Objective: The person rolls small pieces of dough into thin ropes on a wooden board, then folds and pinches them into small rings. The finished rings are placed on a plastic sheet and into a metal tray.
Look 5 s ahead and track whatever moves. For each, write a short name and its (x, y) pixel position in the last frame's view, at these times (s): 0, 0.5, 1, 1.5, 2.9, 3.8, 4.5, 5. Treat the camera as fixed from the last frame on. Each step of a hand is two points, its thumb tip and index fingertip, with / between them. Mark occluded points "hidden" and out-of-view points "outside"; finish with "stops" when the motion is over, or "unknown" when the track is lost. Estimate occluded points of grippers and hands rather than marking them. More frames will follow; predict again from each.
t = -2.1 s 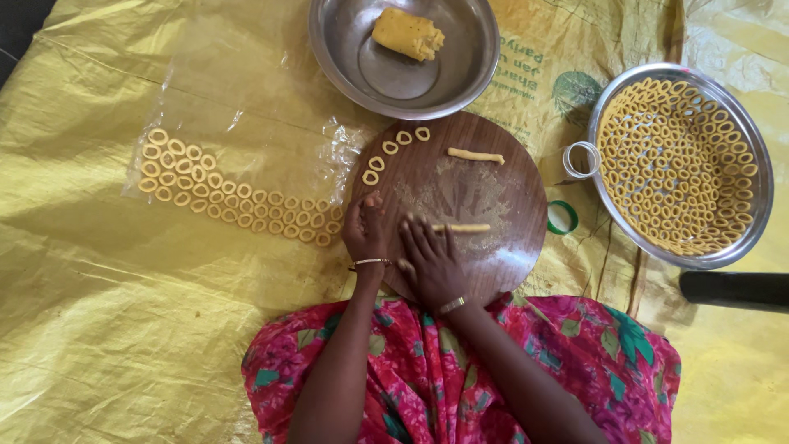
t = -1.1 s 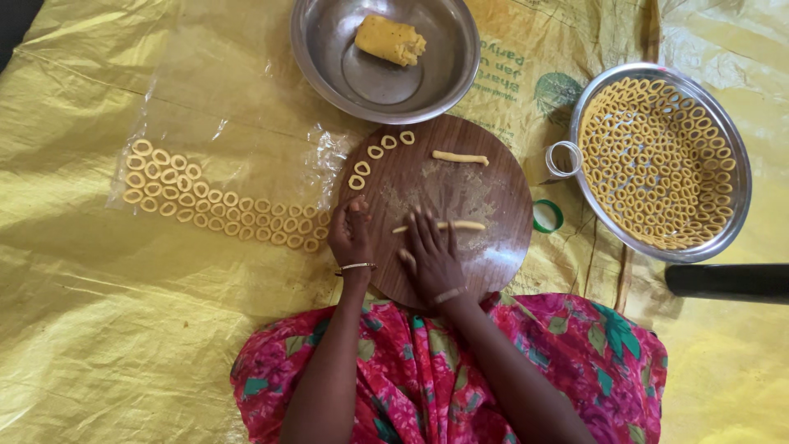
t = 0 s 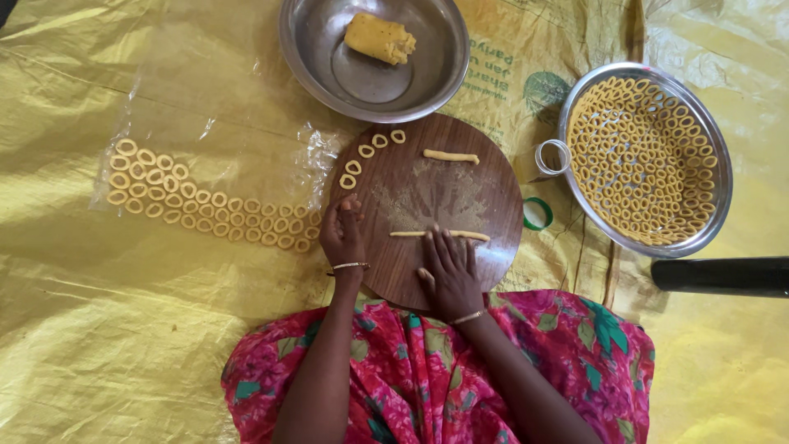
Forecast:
long thin dough rope: (439, 233) (445, 234) (448, 234) (452, 233) (454, 215) (450, 225) (433, 219) (425, 223)
left hand: (346, 204)/(352, 197) (344, 205)/(352, 199) (345, 205)/(353, 198) (349, 205)/(357, 199) (349, 205)/(357, 200) (422, 246)/(417, 225) (387, 220)/(386, 210) (372, 222)/(369, 213)
right hand: (420, 268)/(431, 232) (429, 269)/(443, 232) (439, 269)/(451, 233) (446, 267)/(462, 231) (462, 238)/(478, 205) (499, 237)/(497, 208) (488, 233)/(487, 220) (430, 240)/(443, 205)

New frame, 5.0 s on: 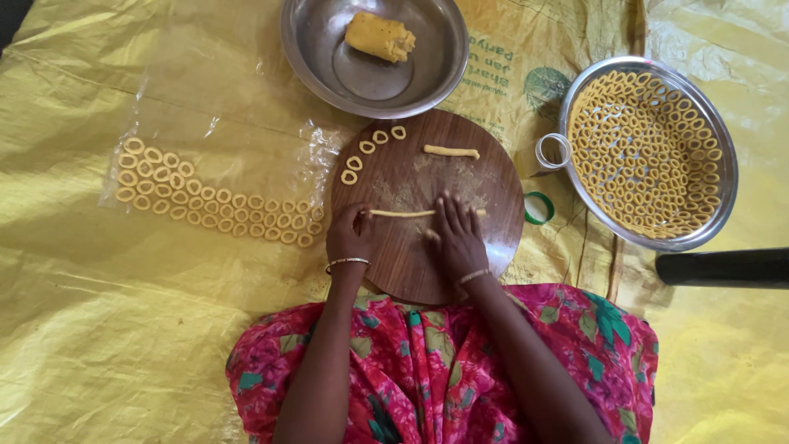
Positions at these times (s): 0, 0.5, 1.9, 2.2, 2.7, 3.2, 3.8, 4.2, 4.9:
long thin dough rope: (422, 213) (424, 212) (435, 214) (429, 220) (413, 215) (394, 220) (400, 212) (402, 209) (413, 216)
left hand: (370, 213)/(367, 204) (372, 212)/(369, 203) (377, 215)/(374, 207) (374, 214)/(370, 206) (344, 215)/(340, 209) (326, 217)/(322, 213) (334, 215)/(331, 210) stops
right hand: (428, 231)/(440, 196) (437, 228)/(447, 196) (460, 221)/(477, 190) (480, 248)/(488, 219) (476, 225)/(477, 213) (425, 247)/(437, 209) (425, 224)/(443, 192) (433, 220)/(452, 190) (443, 252)/(465, 220)

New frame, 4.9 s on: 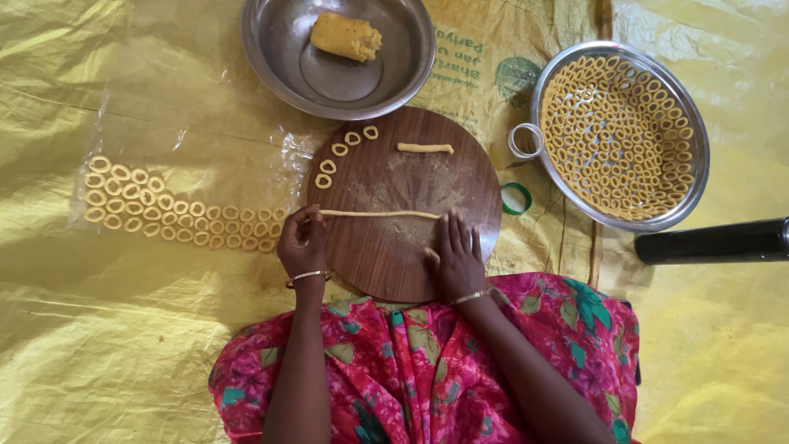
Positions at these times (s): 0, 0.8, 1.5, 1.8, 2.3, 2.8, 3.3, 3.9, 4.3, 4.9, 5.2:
long thin dough rope: (394, 213) (395, 210) (397, 216) (398, 218) (400, 215) (394, 214) (407, 209) (395, 200) (402, 204) (408, 205) (409, 205)
left hand: (318, 215)/(313, 208) (317, 217)/(313, 211) (317, 217)/(314, 211) (316, 217)/(313, 210) (316, 219)/(312, 212) (317, 219)/(310, 210) (383, 240)/(379, 229) (378, 226)/(379, 223) (389, 220)/(393, 214) (396, 225)/(393, 222) (401, 239)/(392, 232)
right hand: (428, 247)/(447, 213) (446, 233)/(463, 200) (462, 236)/(478, 203) (462, 256)/(479, 221) (479, 230)/(485, 200) (484, 199)/(491, 179) (392, 250)/(390, 228) (412, 245)/(409, 236) (418, 229)/(417, 218) (419, 233)/(410, 217) (409, 239)/(402, 222)

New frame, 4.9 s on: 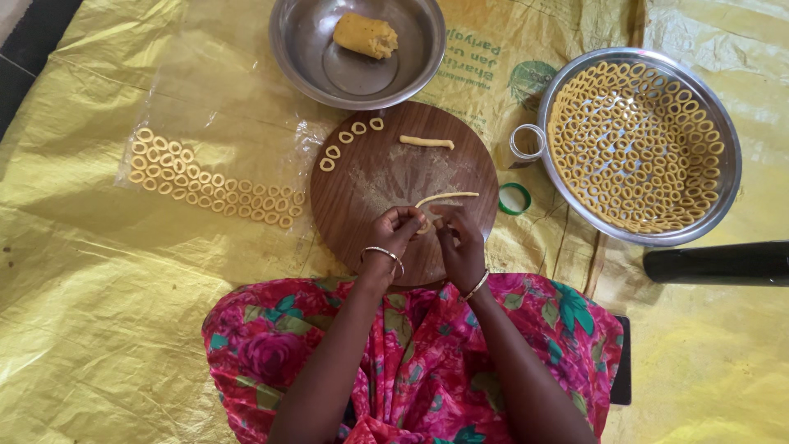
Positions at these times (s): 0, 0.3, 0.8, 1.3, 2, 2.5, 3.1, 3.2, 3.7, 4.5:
small dough ring: hidden hidden hidden hidden (411, 228) (410, 227) (372, 209) (370, 207) (362, 200) (362, 200)
left hand: (421, 216)/(420, 214) (423, 230)/(416, 223) (416, 239)/(412, 228) (405, 225)/(400, 218) (404, 221)/(408, 219) (403, 224)/(407, 219) (377, 209)/(372, 201) (365, 205)/(361, 197) (408, 223)/(418, 226) (414, 218)/(415, 216)
right hand: (436, 224)/(430, 209) (429, 230)/(422, 213) (422, 238)/(420, 221) (422, 232)/(426, 221) (420, 226)/(422, 221) (420, 228)/(422, 222) (434, 219)/(435, 212) (437, 217)/(438, 213) (435, 230)/(435, 225) (438, 228)/(437, 215)

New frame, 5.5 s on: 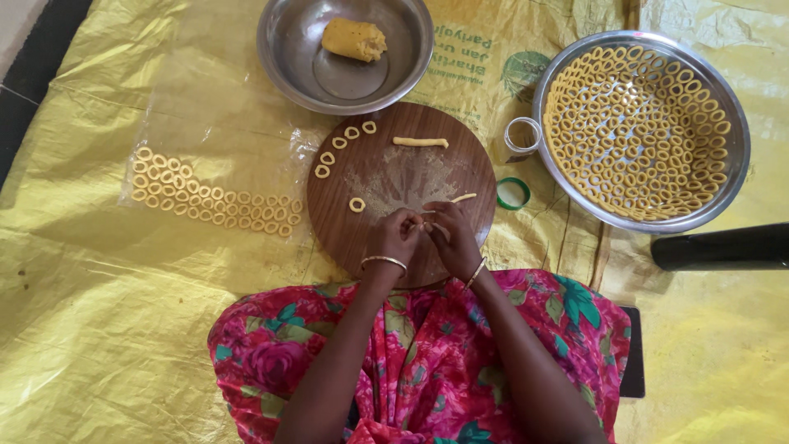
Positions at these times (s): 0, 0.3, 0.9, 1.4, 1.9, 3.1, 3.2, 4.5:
long thin dough rope: (454, 201) (457, 203) (461, 206) (464, 205) (449, 213) (431, 217) stops
small dough ring: hidden hidden (418, 221) (409, 222) (364, 211) stops
left hand: (421, 225)/(417, 221) (410, 223)/(405, 216) (411, 211)/(415, 209) (405, 218)/(403, 212) (381, 222)/(375, 206) (424, 212)/(423, 207) (425, 213)/(424, 208) (415, 208)/(419, 207)
right hand: (429, 229)/(423, 217) (428, 233)/(425, 219) (427, 220)/(428, 213) (432, 217)/(433, 207) (453, 207)/(453, 200) (435, 219)/(435, 212) stops

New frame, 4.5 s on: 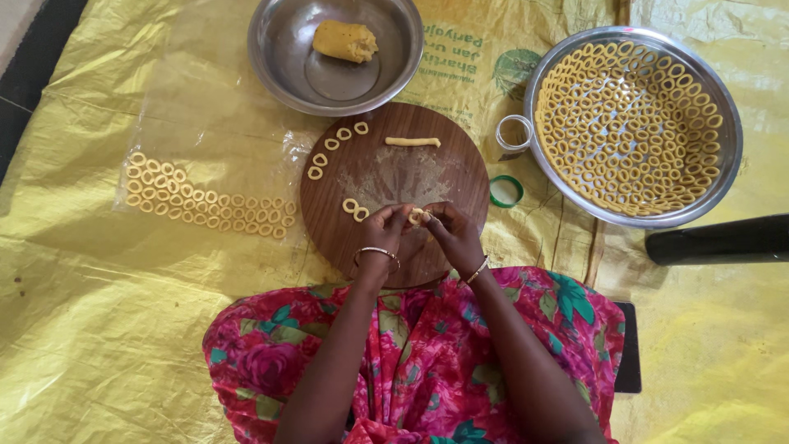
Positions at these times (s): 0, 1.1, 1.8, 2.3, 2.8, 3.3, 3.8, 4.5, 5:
left hand: (409, 208)/(413, 207) (398, 205)/(401, 203) (402, 212)/(412, 214) (411, 209)/(414, 206) (418, 215)/(415, 211) (418, 222)/(412, 214) (411, 210)/(406, 206) (413, 212)/(411, 210) (415, 216)/(414, 211)
right hand: (427, 219)/(424, 213) (430, 212)/(424, 211) (420, 235)/(421, 220) (430, 224)/(432, 213) (425, 228)/(425, 213) (426, 230)/(423, 218) (428, 218)/(422, 214) stops

